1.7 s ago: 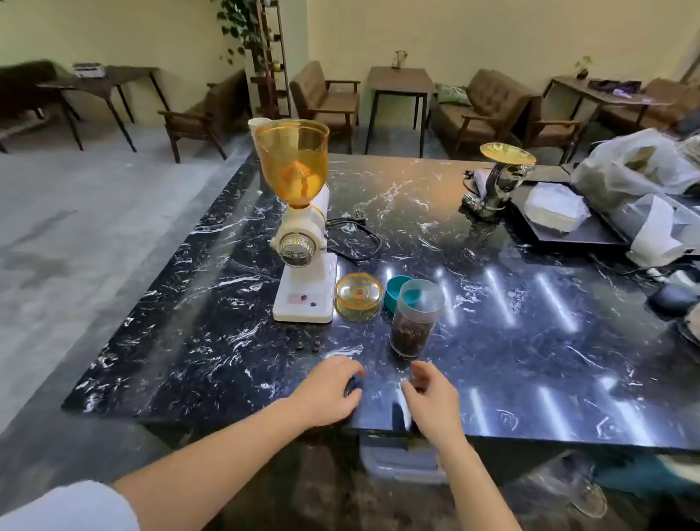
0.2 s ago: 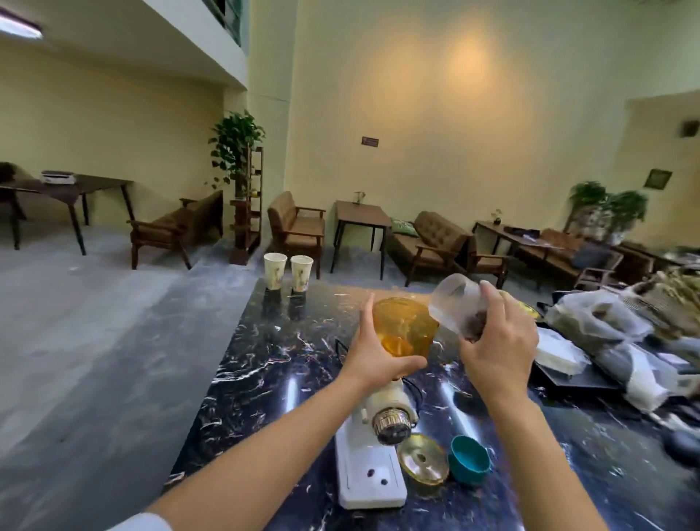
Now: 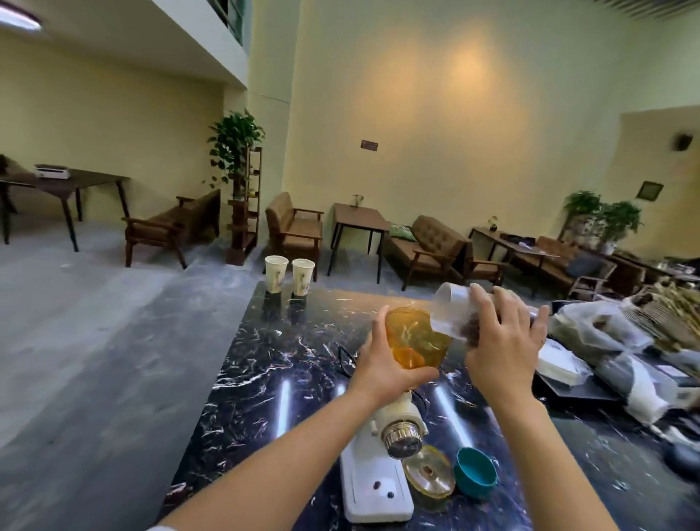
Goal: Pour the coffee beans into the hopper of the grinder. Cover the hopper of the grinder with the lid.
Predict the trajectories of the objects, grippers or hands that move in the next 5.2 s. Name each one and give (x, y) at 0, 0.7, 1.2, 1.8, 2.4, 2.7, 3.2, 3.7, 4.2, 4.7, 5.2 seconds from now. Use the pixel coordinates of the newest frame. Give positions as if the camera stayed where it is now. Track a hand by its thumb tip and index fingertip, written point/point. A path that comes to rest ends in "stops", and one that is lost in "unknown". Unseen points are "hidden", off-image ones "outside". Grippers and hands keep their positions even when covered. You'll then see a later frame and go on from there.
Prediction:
clear plastic cup: (462, 313) (466, 306) (466, 308) (482, 329) (537, 516) (535, 518) (535, 518) hidden hidden hidden hidden
amber hopper lid: (429, 472) (429, 472) (429, 472) (429, 472) (429, 472) (429, 472) (428, 470) (473, 331) (417, 329) stops
left hand: (441, 372)/(390, 303) (440, 370)/(389, 302) (437, 371)/(390, 303) (435, 370)/(389, 304) (425, 369)/(384, 328) (424, 369)/(384, 331) (435, 369)/(384, 325) (430, 372)/(386, 319) (434, 372)/(388, 306) stops
right hand: (481, 345)/(476, 290) (475, 335)/(454, 283) (473, 337)/(453, 283) (454, 350)/(488, 297) (505, 527)/(552, 494) outside (441, 481)/(448, 496) (487, 353)/(491, 341) (429, 344)/(428, 337) (423, 330)/(427, 330) (401, 334)/(415, 334)

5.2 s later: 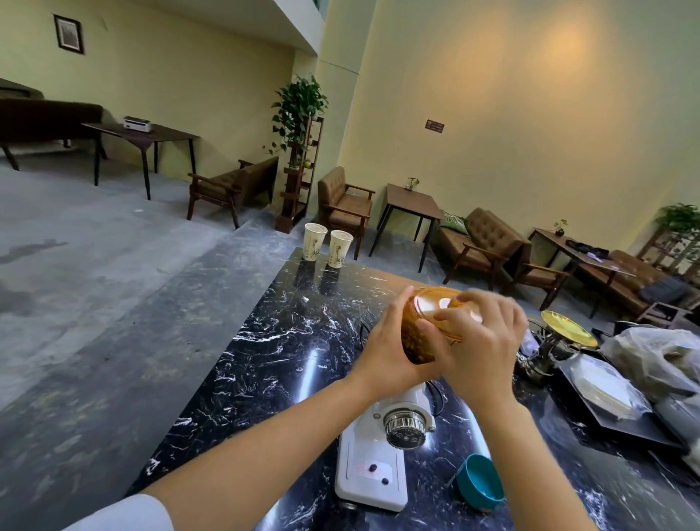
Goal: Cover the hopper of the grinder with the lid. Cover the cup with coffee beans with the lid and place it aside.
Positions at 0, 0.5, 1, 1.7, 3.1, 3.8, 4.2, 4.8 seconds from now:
clear plastic cup: hidden hidden hidden hidden outside outside (550, 516) (664, 512)
teal cup lid: (480, 482) (480, 482) (480, 482) (480, 482) (564, 517) (607, 514) (586, 496) (670, 476)
left hand: (450, 360)/(410, 284) (451, 364)/(414, 283) (452, 365)/(413, 282) (450, 364)/(406, 279) outside/(554, 530) outside/(530, 482) outside/(523, 454) outside/(618, 468)
right hand: (422, 316)/(440, 320) (428, 312)/(458, 281) (431, 306)/(443, 279) (440, 294)/(450, 267) outside/(560, 500) (571, 499)/(559, 465) (561, 473)/(541, 452) outside/(649, 500)

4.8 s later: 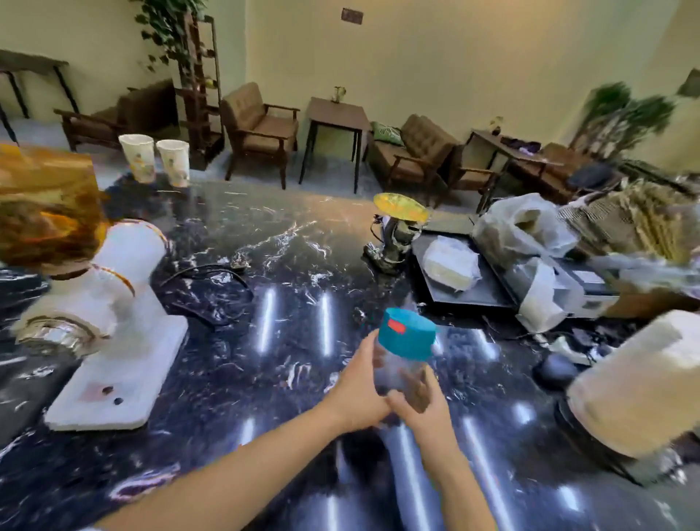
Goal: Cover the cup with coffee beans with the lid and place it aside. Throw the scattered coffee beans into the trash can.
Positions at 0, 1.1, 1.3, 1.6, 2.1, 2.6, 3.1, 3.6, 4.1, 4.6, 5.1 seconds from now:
clear plastic cup: (399, 370) (534, 336) (532, 340) hidden hidden hidden hidden hidden hidden hidden hidden
teal cup lid: (407, 333) (549, 310) (551, 310) hidden hidden hidden hidden hidden hidden hidden hidden
left hand: (404, 397)/(386, 337) (467, 396)/(453, 359) (425, 441)/(430, 418) (239, 514)/(254, 495) (84, 474)/(101, 449) (22, 456)/(31, 442) (102, 386)/(114, 386) outside/(4, 406) outside outside outside
right hand: (390, 398)/(407, 362) (512, 347)/(544, 340) (451, 382)/(447, 366) (270, 445)/(266, 452) (90, 476)/(91, 484) (82, 462)/(80, 462) (119, 394)/(105, 418) (71, 409)/(66, 412) outside outside outside

